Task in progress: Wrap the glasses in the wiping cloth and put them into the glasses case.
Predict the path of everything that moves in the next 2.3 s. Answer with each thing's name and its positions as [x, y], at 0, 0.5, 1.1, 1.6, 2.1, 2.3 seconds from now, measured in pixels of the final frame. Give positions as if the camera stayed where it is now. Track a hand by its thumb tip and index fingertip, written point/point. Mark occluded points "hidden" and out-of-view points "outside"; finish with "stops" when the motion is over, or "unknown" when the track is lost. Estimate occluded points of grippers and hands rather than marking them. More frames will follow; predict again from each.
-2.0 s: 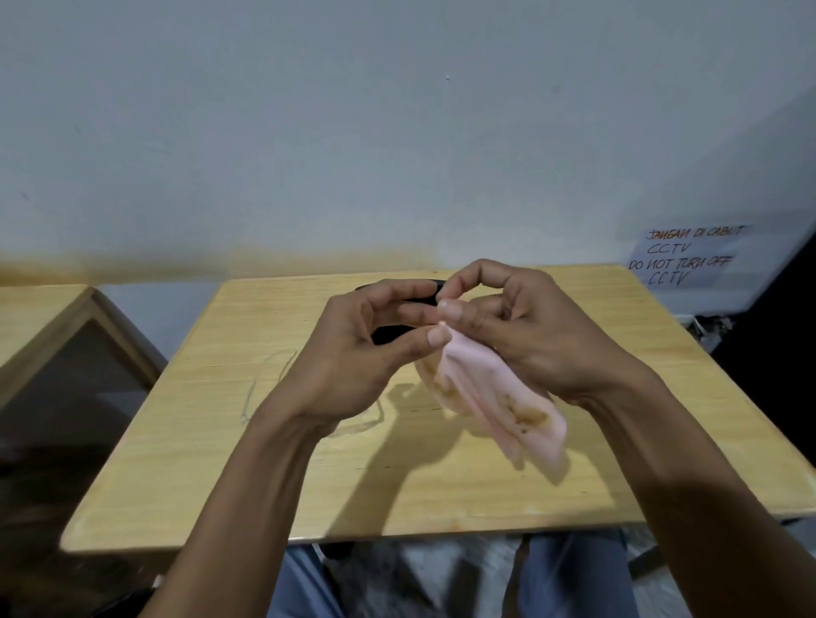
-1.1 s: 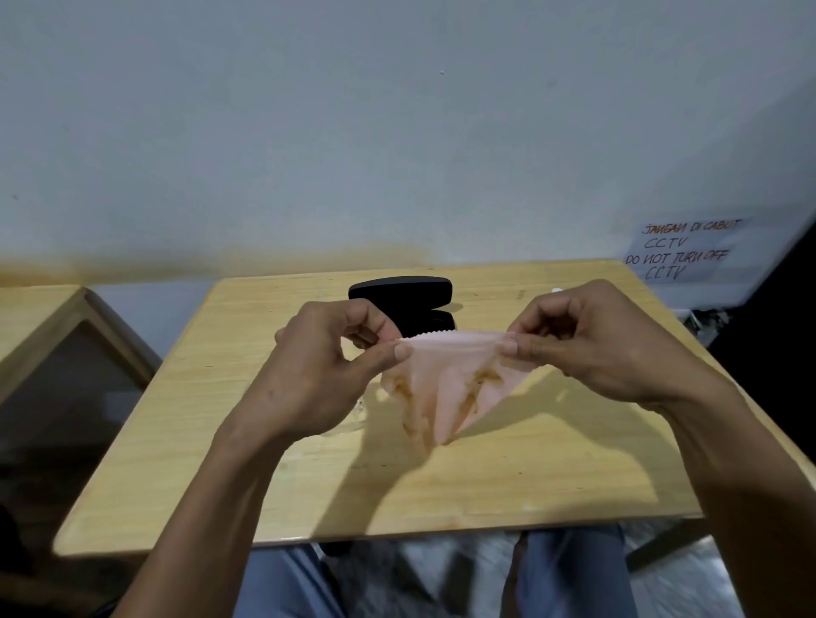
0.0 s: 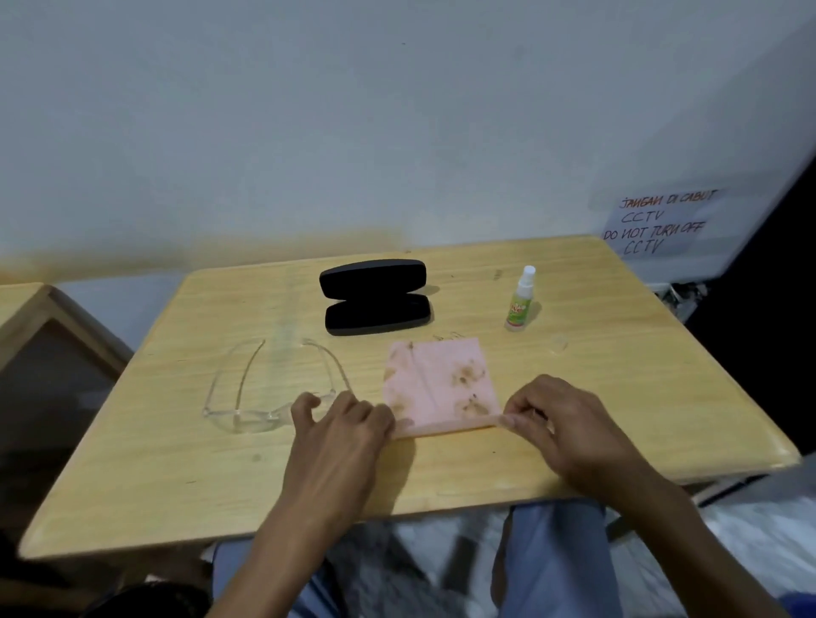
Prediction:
pink wiping cloth: [440, 385] [447, 405] [421, 415] stops
clear-framed glasses: [274, 415] [274, 415] [274, 415] [245, 415] [353, 402] [419, 408]
left hand: [362, 466]/[383, 447] [385, 483]/[398, 471] [269, 374]/[260, 369] [212, 373]/[211, 395] [320, 382]/[315, 379] [379, 389]/[373, 376]
right hand: [505, 418]/[512, 424] [524, 449]/[526, 454] [421, 383]/[423, 391] [324, 362]/[352, 389] [436, 370]/[441, 376] [488, 389]/[494, 391]

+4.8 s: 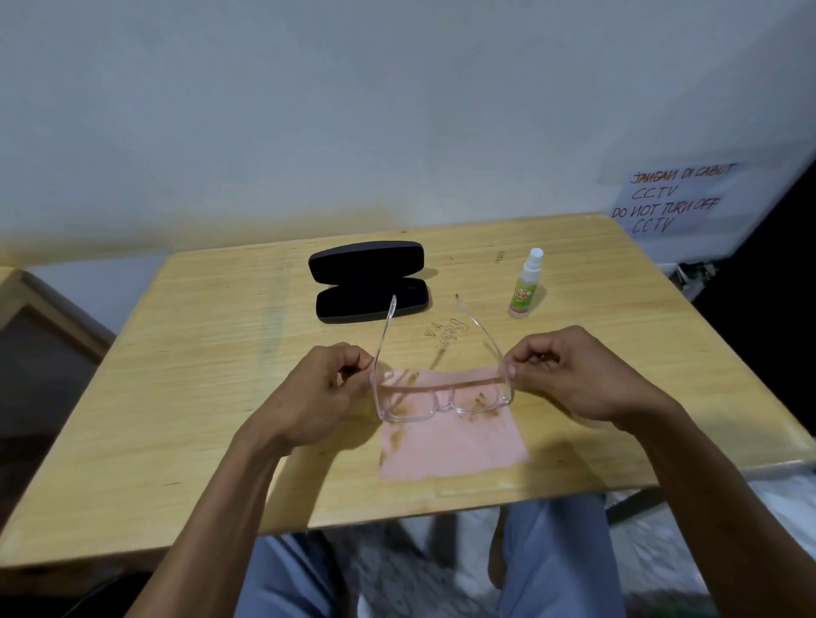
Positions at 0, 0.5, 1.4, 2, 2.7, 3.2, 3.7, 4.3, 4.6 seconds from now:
pink wiping cloth: [451, 424] [450, 426] [448, 416] [446, 399] [443, 400] [444, 399] [449, 397] [430, 385] [378, 307]
clear-framed glasses: [444, 404] [444, 404] [444, 404] [444, 404] [442, 396] [445, 395] [449, 397] [430, 389] [379, 311]
left hand: [380, 369]/[380, 389] [377, 395]/[380, 413] [392, 435]/[392, 436] [381, 387]/[385, 400] [376, 379]/[366, 376] [406, 391]/[406, 393] [416, 406]/[410, 383] [387, 392]/[384, 391] [336, 312]/[335, 315]
right hand: [505, 370]/[503, 378] [512, 387]/[502, 399] [515, 420]/[521, 423] [505, 382]/[501, 387] [496, 376]/[490, 372] [471, 403]/[474, 395] [495, 401]/[486, 366] [477, 389]/[480, 384] [421, 308]/[425, 304]

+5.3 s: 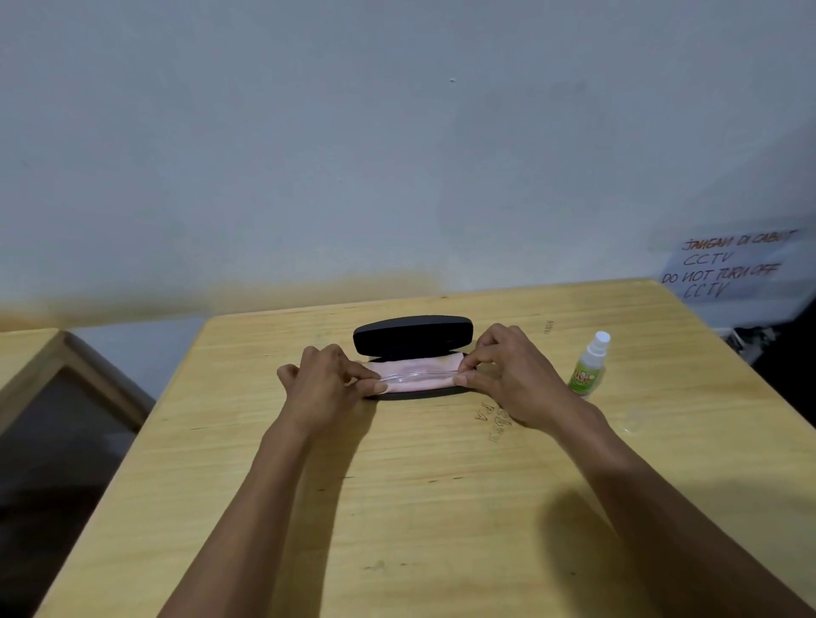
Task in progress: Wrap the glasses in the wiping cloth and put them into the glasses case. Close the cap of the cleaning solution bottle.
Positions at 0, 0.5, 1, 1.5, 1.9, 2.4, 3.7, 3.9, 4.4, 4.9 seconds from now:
black glasses case: [414, 353] [414, 353] [417, 355] [417, 363] [418, 370] [421, 376] [400, 300] stops
left hand: [390, 372]/[384, 372] [376, 363]/[380, 358] [366, 317]/[367, 334] [368, 345]/[368, 349] [366, 372]/[365, 358] [392, 410]/[379, 365] [372, 309]/[358, 285] [377, 313]/[358, 284] [394, 394]/[369, 348] [551, 416]/[530, 381]
right hand: [455, 375]/[457, 369] [463, 374]/[458, 360] [466, 309]/[466, 322] [468, 338]/[463, 341] [470, 366]/[466, 348] [455, 401]/[462, 350] [428, 307]/[436, 278] [431, 310]/[441, 277] [469, 391]/[472, 353] [645, 426]/[652, 402]

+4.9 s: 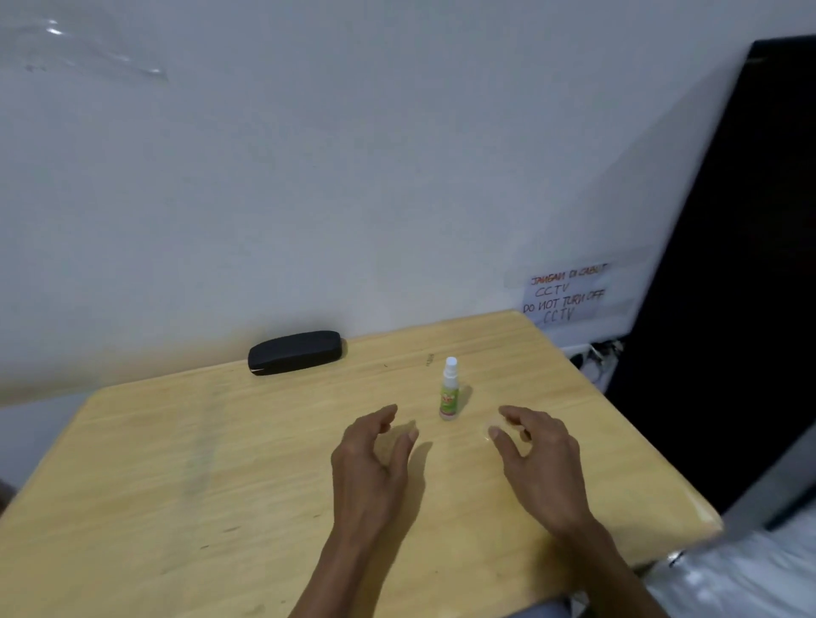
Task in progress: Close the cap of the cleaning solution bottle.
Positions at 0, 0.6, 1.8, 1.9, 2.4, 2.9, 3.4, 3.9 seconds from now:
small spray bottle with green label: [449, 389] [450, 388] [443, 418] [442, 419] [441, 417] [422, 397] [383, 330] [381, 330]
clear bottle cap: [493, 433] [490, 430] [442, 387] [442, 391] [441, 395] [424, 372] [383, 307] [384, 305]
left hand: [413, 434]/[396, 406] [457, 392]/[453, 379] [441, 417]/[440, 403] [441, 418]/[443, 404] [442, 418]/[443, 408] [334, 406]/[304, 382] [330, 412]/[300, 391] [331, 414]/[301, 392]
right hand: [495, 431]/[499, 410] [486, 437]/[486, 422] [442, 389]/[437, 377] [443, 396]/[438, 384] [443, 407]/[438, 381] [418, 387]/[422, 360] [378, 315]/[379, 299] [379, 313]/[385, 295]

